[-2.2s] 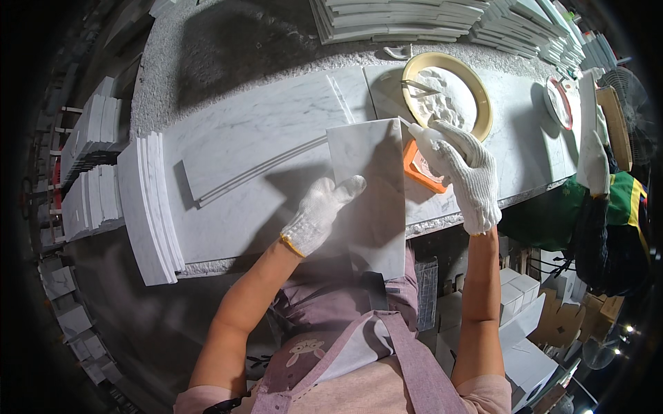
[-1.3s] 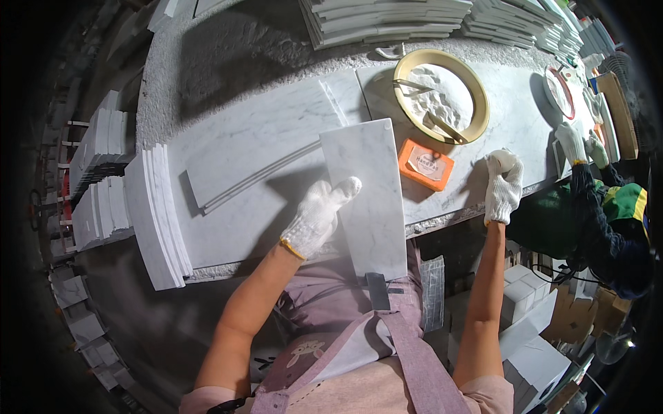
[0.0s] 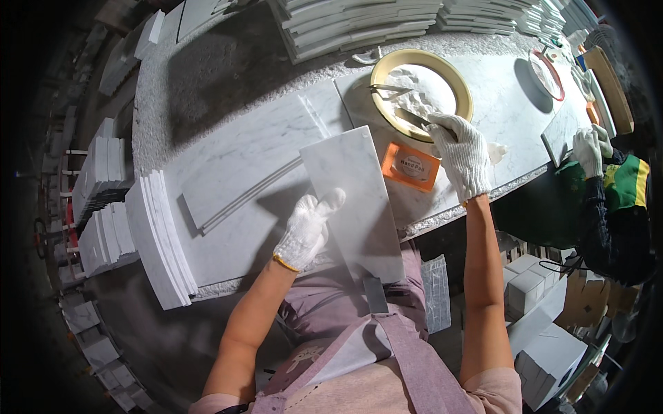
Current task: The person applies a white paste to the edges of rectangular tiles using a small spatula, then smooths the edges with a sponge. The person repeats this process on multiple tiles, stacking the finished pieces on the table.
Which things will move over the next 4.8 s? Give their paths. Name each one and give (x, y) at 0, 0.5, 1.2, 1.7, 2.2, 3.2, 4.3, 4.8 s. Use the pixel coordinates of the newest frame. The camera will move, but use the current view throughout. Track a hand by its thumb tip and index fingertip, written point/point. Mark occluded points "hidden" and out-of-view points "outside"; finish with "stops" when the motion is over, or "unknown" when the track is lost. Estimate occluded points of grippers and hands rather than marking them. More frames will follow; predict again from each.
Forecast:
small plastic glue bottle: (496, 153) (496, 153) (496, 153) (496, 153) (496, 153) (491, 154) (378, 153) (370, 151)
flat metal spatula blade: (416, 120) (413, 125) (394, 137) (392, 137) (427, 124) stops
left hand: (334, 194)/(329, 202) (331, 197)/(335, 191) (334, 202)/(331, 184) (336, 207)/(334, 188) (334, 198)/(334, 186) (332, 194)/(331, 199) (347, 193)/(334, 208) (348, 190)/(331, 212)
right hand: (433, 126)/(432, 116) (436, 131)/(429, 128) (422, 152)/(420, 139) (423, 155)/(422, 137) (448, 144)/(450, 129) (490, 162)/(509, 158) (421, 151)/(417, 127) (414, 147)/(411, 127)

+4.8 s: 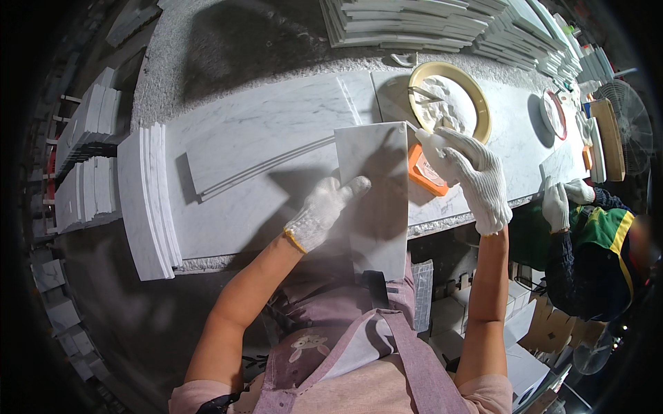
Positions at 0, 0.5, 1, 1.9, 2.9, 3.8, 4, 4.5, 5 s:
white marble tile: (373, 199) (372, 198) (370, 198) (363, 197) (350, 215) stops
small plastic glue bottle: (432, 146) (434, 144) (514, 179) (525, 164) stops
flat metal spatula blade: (454, 133) (454, 133) (454, 133) (454, 133) (461, 130) (447, 136) (438, 144) (431, 141) (426, 139)
left hand: (366, 180)/(341, 200) (361, 184)/(345, 192) (356, 185)/(353, 187) (341, 171)/(348, 173) (341, 161)/(355, 169) (345, 174)/(354, 171) (344, 164)/(354, 170) (340, 173)/(350, 173) (347, 164)/(357, 176)
right hand: (443, 152)/(441, 134) (445, 150)/(442, 132) (510, 182)/(505, 163) (481, 194)/(501, 187) (475, 147)/(474, 136) (474, 151)/(468, 142) (472, 160)/(465, 149) (466, 158)/(462, 144) (464, 161)/(463, 145)

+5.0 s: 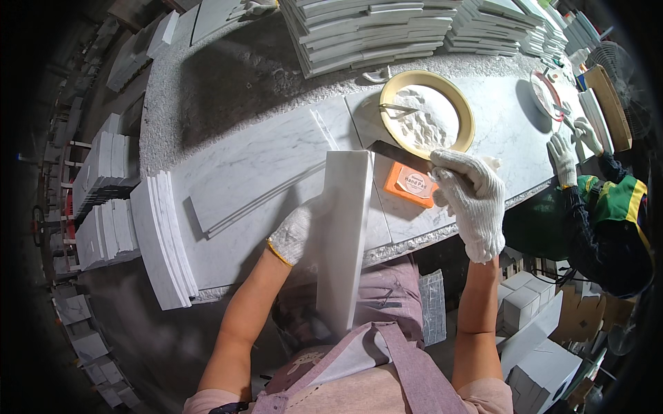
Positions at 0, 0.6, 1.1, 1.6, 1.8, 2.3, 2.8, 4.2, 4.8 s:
small plastic glue bottle: (493, 164) (493, 164) (493, 164) (493, 164) (493, 164) (502, 174) (400, 176) (383, 171) (387, 170)
flat metal spatula blade: (400, 155) (379, 159) (421, 155) (438, 143) stops
left hand: (330, 191)/(346, 199) (326, 195)/(343, 195) (326, 198)/(343, 201) (326, 207)/(342, 202) (329, 201)/(344, 205) (332, 200)/(345, 202) (332, 199)/(352, 197) (333, 205)/(349, 197) (331, 197)/(352, 198)
right hand: (440, 171)/(437, 154) (413, 169)/(408, 158) (451, 172)/(446, 160) (451, 160)/(455, 147) (486, 183)/(505, 174) (490, 173)/(501, 166) (432, 185)/(430, 144) (409, 175)/(408, 141) (407, 174)/(408, 142)

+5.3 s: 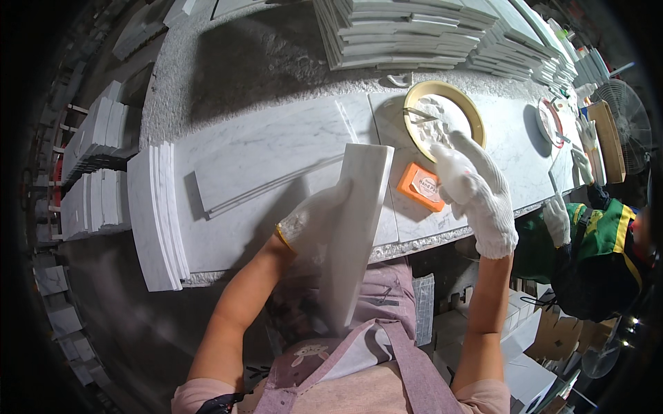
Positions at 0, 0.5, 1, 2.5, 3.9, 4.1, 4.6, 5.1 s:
white marble tile: (356, 233) (357, 235) (340, 237) (355, 214) (342, 124) (335, 122) (356, 103) (327, 115)
small plastic glue bottle: (451, 167) (494, 194) stops
flat metal spatula blade: (453, 155) (453, 155) (453, 155) (453, 158) (448, 159) (439, 152) (440, 148) (445, 186)
left hand: (351, 192)/(363, 193) (348, 190)/(361, 191) (337, 200)/(340, 191) (357, 221)/(355, 167) (342, 154)/(380, 155) (339, 154)/(378, 156) (364, 134)/(397, 140) (309, 135)/(327, 100)
right hand: (462, 178)/(455, 142) (488, 194)/(496, 186) (488, 201)/(508, 197) (449, 168)/(461, 150) (458, 166)/(460, 156) (453, 163)/(453, 157) (459, 164)/(459, 151) (449, 214)/(429, 195)

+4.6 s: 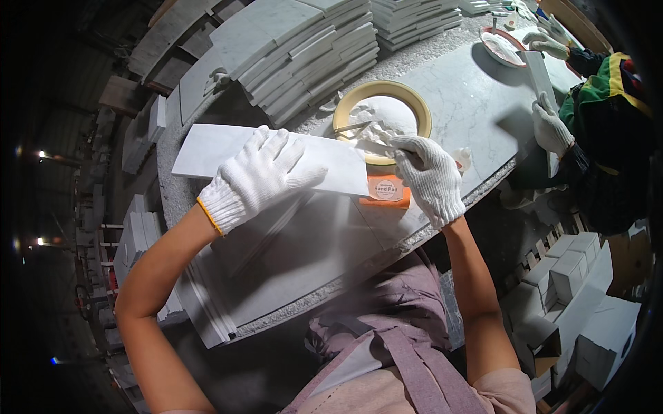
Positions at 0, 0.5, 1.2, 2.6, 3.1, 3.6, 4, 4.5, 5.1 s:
white marble tile: (271, 160) (266, 177) (274, 213) (269, 210) (270, 212) (270, 215) stops
flat metal spatula blade: (377, 149) (397, 182) (384, 204) (373, 197) (367, 197) (357, 158) (330, 167) (324, 184) (329, 180)
left hand: (293, 178)/(320, 169) (255, 199)/(263, 164) (270, 209)/(259, 188) (305, 218)/(279, 182) (300, 223)/(285, 184) (307, 220)/(289, 181) stops
right hand: (400, 153)/(397, 141) (403, 208)/(390, 196) (380, 206)/(378, 201) (373, 211)/(369, 206) (368, 211)/(365, 216) (356, 175)/(355, 167) (338, 180)/(333, 165) (331, 188)/(323, 178) (338, 184)/(328, 175)

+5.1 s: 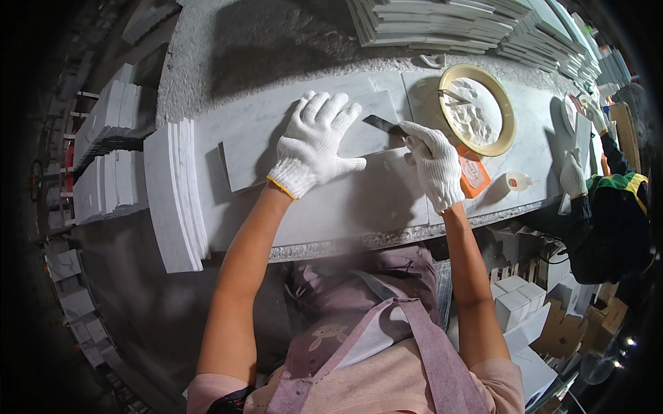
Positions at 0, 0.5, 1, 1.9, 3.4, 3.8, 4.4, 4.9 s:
flat metal spatula blade: (384, 125) (393, 125) (395, 124) (387, 120) (436, 216) (446, 193) (406, 141) (405, 140)
left hand: (359, 161)/(356, 108) (359, 162)/(355, 107) (359, 162)/(355, 107) (359, 160)/(354, 105) (392, 201)/(392, 193) (373, 166)/(381, 122) (350, 161)/(363, 114) (354, 164)/(364, 116)
right hand: (412, 139)/(406, 124) (416, 147)/(412, 131) (412, 151)/(412, 132) (415, 138)/(409, 123) (427, 237)/(417, 236) (440, 214)/(434, 201) (412, 166)/(410, 136) (406, 182)/(412, 138)

